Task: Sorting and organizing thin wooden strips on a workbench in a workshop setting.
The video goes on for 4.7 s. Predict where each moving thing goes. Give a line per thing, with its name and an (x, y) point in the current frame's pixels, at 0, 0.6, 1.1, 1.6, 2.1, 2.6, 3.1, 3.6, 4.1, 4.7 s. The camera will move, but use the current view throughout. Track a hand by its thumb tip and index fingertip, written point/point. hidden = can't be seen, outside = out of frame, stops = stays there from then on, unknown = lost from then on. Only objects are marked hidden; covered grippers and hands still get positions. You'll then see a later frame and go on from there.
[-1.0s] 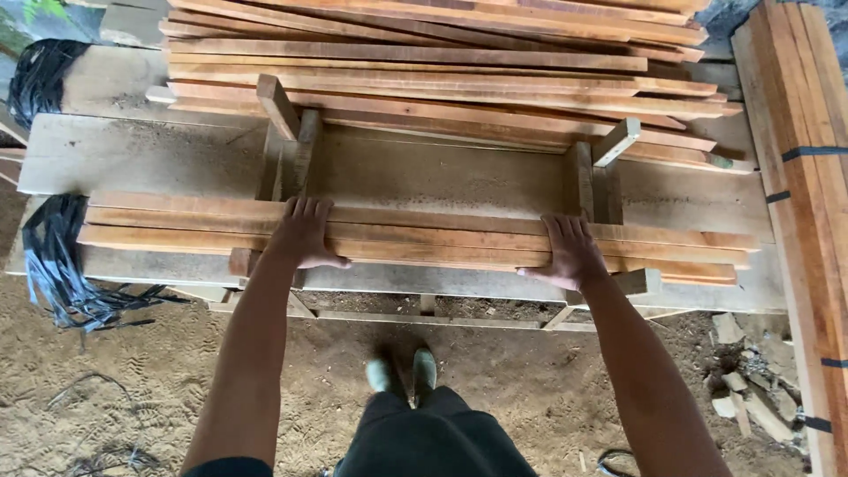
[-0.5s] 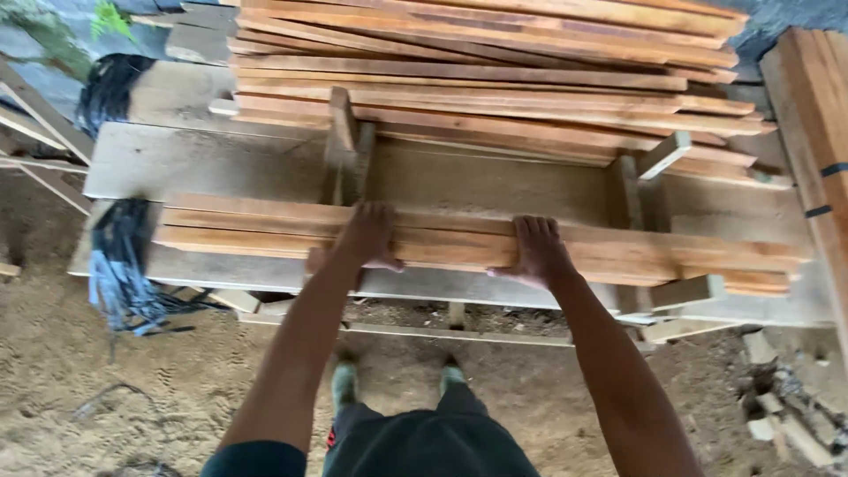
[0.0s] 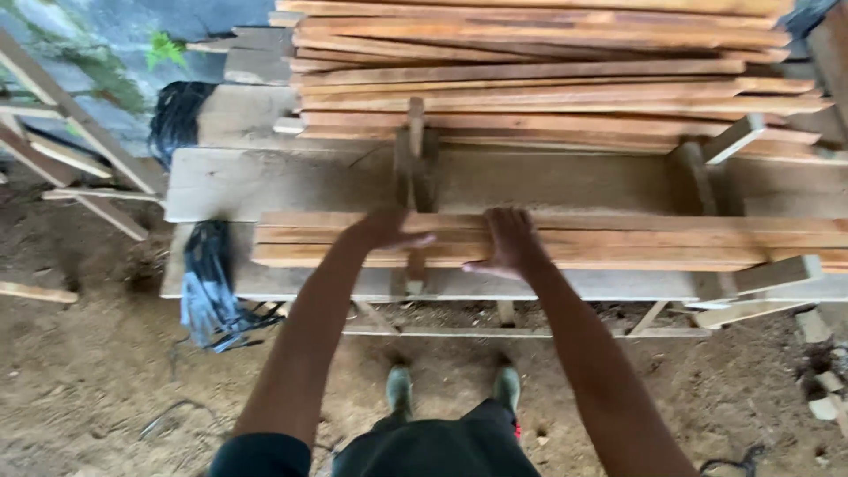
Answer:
black plastic tying strap: hidden hidden hidden hidden hidden hidden hidden hidden (227, 268) (205, 267)
left hand: (436, 238)/(409, 214) (381, 273)/(369, 213) (380, 271)/(367, 213) (380, 267)/(358, 202) (374, 273)/(361, 208) (372, 280)/(368, 215) (347, 243)/(342, 223) (266, 253)/(263, 252) (255, 247)/(259, 240) (264, 227)/(267, 221)
right hand: (472, 271)/(484, 214) (482, 267)/(495, 214) (483, 265)/(494, 215) (475, 254)/(489, 203) (469, 230)/(487, 194) (387, 226)/(411, 235) (410, 218)/(426, 207) (414, 219)/(428, 213) (418, 221)/(430, 218) (412, 218)/(422, 207)

